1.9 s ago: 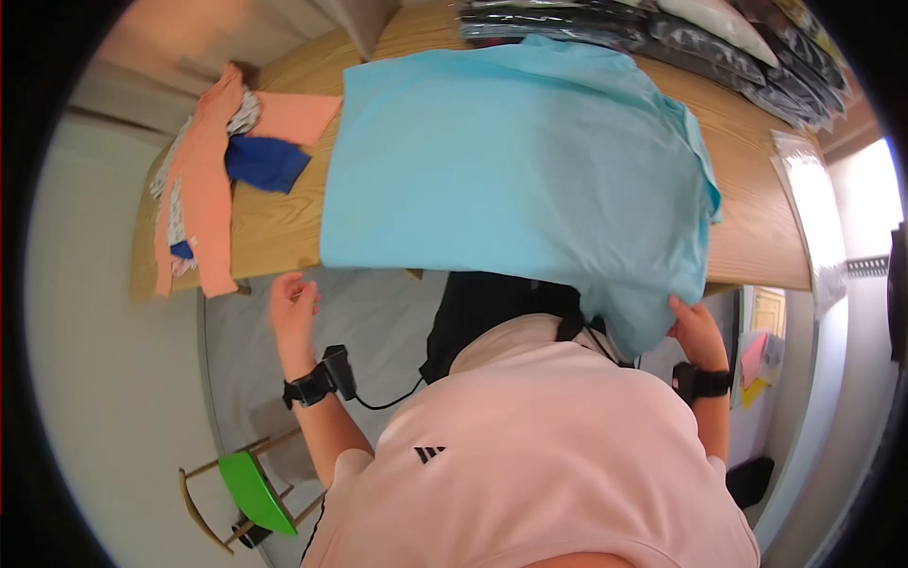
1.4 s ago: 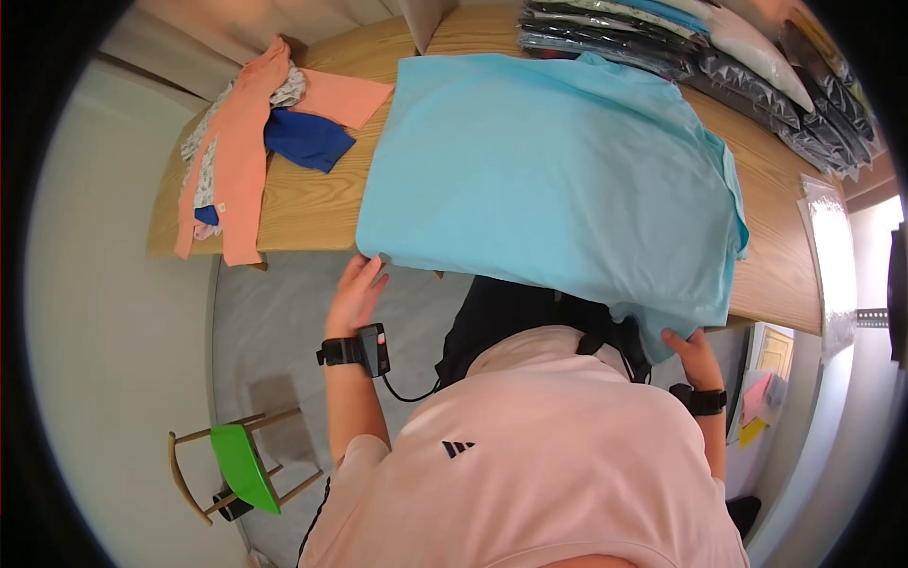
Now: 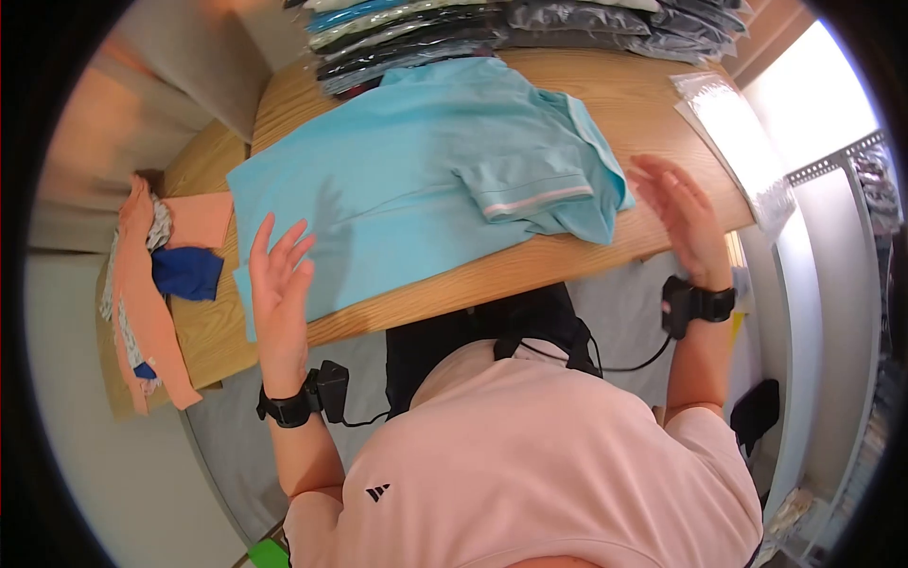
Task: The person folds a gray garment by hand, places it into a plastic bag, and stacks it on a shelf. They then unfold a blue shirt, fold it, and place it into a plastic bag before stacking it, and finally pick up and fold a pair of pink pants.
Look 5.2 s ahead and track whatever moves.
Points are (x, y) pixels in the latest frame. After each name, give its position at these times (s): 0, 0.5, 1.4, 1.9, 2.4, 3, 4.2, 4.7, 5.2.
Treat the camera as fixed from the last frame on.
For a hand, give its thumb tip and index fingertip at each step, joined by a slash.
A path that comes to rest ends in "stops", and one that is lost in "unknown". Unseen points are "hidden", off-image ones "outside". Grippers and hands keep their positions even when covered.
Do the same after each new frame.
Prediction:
light blue polo shirt: (433, 185) (433, 185) (473, 154) (444, 130) (475, 171) (475, 163) (418, 186) (406, 186) (450, 177)
left hand: (305, 258)/(275, 214) (547, 197)/(552, 141) (346, 175)/(344, 160) (561, 178)/(555, 148) (461, 81)/(453, 83) (329, 132)/(328, 104) (244, 292)/(239, 258) (248, 266)/(232, 273) (318, 94)/(311, 75)
right hand: (668, 175)/(643, 160) (652, 198)/(644, 178) (641, 181)/(636, 177) (607, 189)/(630, 190) (608, 188)/(629, 191) (617, 193)/(631, 178) (614, 215)/(623, 200) (614, 217)/(623, 204) (636, 196)/(638, 194)

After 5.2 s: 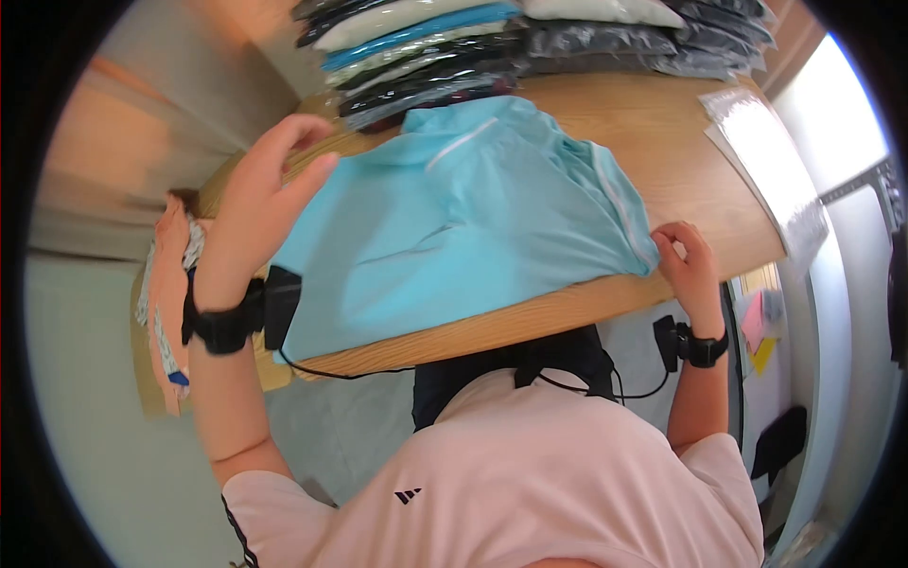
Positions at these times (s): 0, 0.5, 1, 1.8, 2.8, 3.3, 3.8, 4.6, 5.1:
light blue polo shirt: (468, 227) (494, 220) (496, 230) (468, 228) (470, 226) (428, 247) (421, 259) (436, 296) (426, 255)
left hand: (326, 161)/(319, 136) (496, 154)/(521, 133) (410, 220)/(433, 207) (417, 302)/(438, 289) (455, 309)/(450, 236) (243, 252)/(241, 224) (282, 245)/(284, 228) (311, 332)/(311, 313) (525, 288)/(514, 198)
right hand: (658, 241)/(660, 238) (631, 264)/(639, 247) (634, 266)/(639, 253) (632, 265)/(638, 253) (599, 273)/(603, 232) (562, 126)/(558, 113) (454, 115)/(469, 113) (560, 205)/(507, 205) (547, 242)/(532, 229)

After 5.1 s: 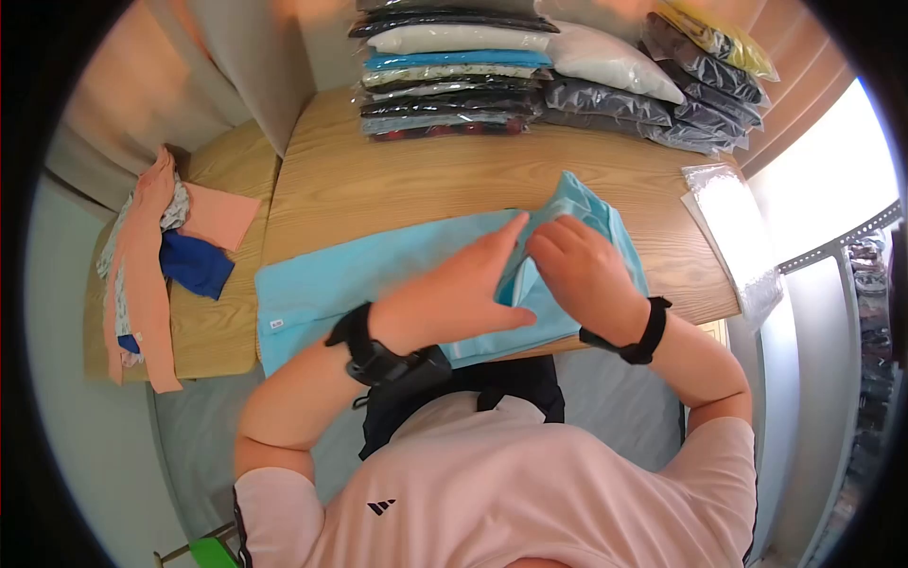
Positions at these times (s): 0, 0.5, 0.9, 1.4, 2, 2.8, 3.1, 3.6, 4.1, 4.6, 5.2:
light blue polo shirt: (426, 263) (476, 253) (490, 275) (499, 283) (489, 280) (472, 285) stops
left hand: (524, 303)/(528, 223) (538, 311)/(556, 302) (526, 350)/(540, 341) (504, 300)/(504, 280) (458, 239)/(462, 233) (458, 303)/(450, 308) (453, 291)/(457, 307) (477, 293)/(468, 311) (458, 292)/(448, 309) (446, 228)/(426, 229) (449, 227)/(428, 206)
right hand: (545, 267)/(536, 253) (612, 219)/(601, 188) (614, 222)/(604, 214) (614, 216)/(606, 210) (604, 206)/(606, 213) (603, 203)/(602, 206) (604, 205)/(605, 211) (605, 205)/(607, 213) (606, 206)/(598, 197) (605, 206)/(595, 192) (605, 207)/(609, 211)

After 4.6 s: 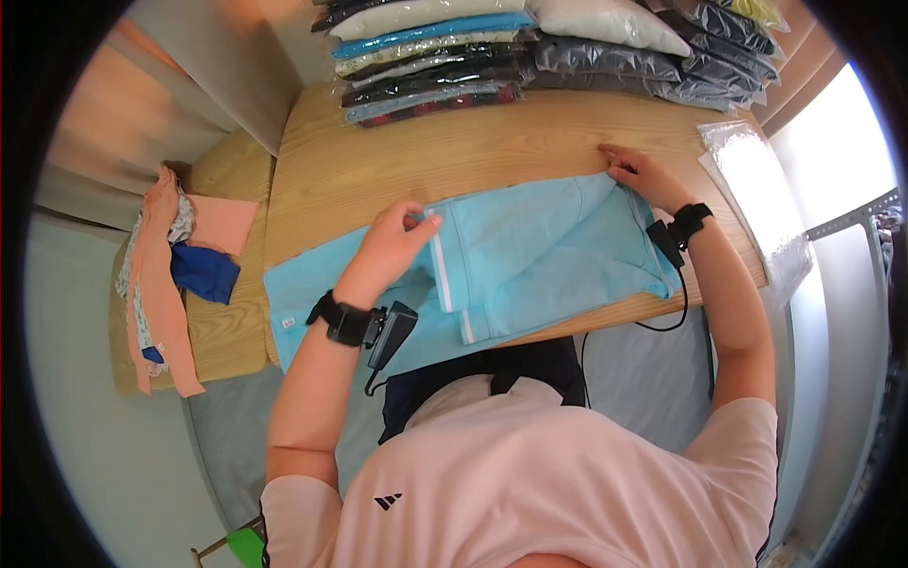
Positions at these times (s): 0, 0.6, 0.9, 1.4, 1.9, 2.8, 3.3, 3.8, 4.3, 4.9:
light blue polo shirt: (475, 270) (480, 266) (493, 263) (501, 258) (490, 264) (443, 267) (457, 264) (448, 268) stops
left hand: (433, 212)/(414, 215) (438, 210)/(416, 190) (473, 283)/(489, 237) (461, 289)/(497, 254) (466, 290)/(474, 221) (292, 283)/(299, 289) (286, 277)/(291, 295) (297, 280)/(288, 294) (305, 286)/(289, 303) (285, 273)/(293, 279)
right hand: (612, 172)/(601, 157) (613, 172)/(617, 177) (613, 173)/(617, 178) (616, 160)/(608, 157) (544, 230)/(534, 181) (469, 301)/(465, 252) unknown

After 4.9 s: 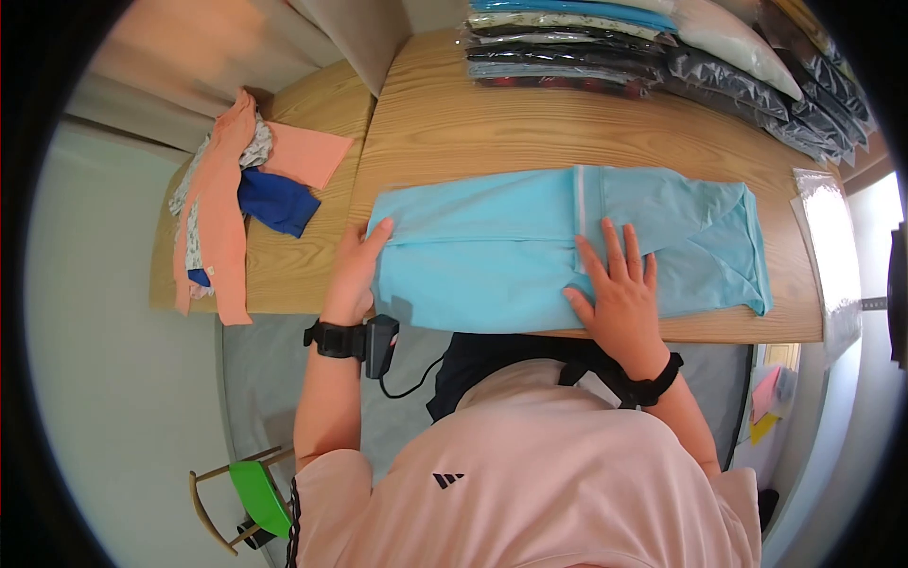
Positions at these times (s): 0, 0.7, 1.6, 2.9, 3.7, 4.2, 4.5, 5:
light blue polo shirt: (567, 248) (585, 244) (623, 256) (767, 264) (734, 252) (749, 258) (753, 262) (762, 269)
left hand: (384, 216)/(387, 223) (416, 178)/(433, 168) (492, 173)/(491, 152) (738, 162)/(733, 181) (678, 291)/(701, 237) (648, 326)/(651, 315) (655, 324)/(658, 319) (645, 337)/(649, 323)
right hand: (575, 289)/(586, 241) (566, 304)/(573, 255) (651, 222)/(648, 221) (674, 261)/(653, 234) (716, 341)/(714, 331) (665, 329)/(674, 321) (656, 327)/(667, 328) (682, 349)/(678, 336)

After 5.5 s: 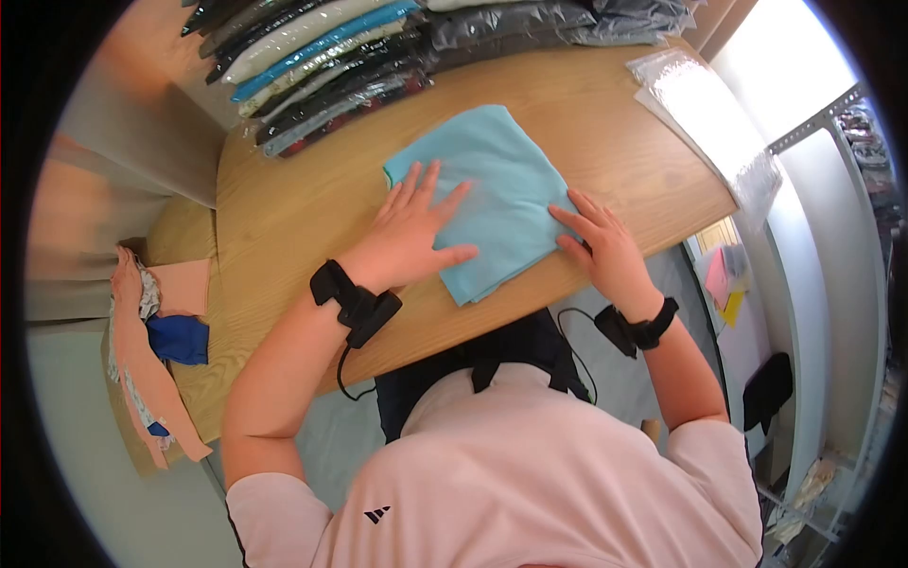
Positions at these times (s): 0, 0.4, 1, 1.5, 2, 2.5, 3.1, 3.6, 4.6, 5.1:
light blue polo shirt: (485, 199) (478, 193) (546, 185) (462, 233) (470, 223) (473, 194) stops
clear plastic bag: (707, 125) (707, 125) (707, 125) (707, 125) (707, 125) (707, 125) (718, 118) (714, 115) (416, 183) (314, 317)
left hand: (467, 255)/(466, 189) (386, 174)/(390, 178) (468, 262)/(483, 200) (431, 332)/(443, 290) (491, 342)/(514, 289) (488, 334)/(520, 288) (499, 301)/(522, 252) unknown
right hand: (563, 241)/(557, 210) (558, 241)/(555, 211) (537, 209)/(538, 147) (548, 196)/(559, 202) (557, 195)/(560, 205) (575, 215)/(565, 171) (691, 142)/(698, 139) (705, 138)/(706, 138) (362, 288)/(348, 255) (476, 156)/(508, 124)

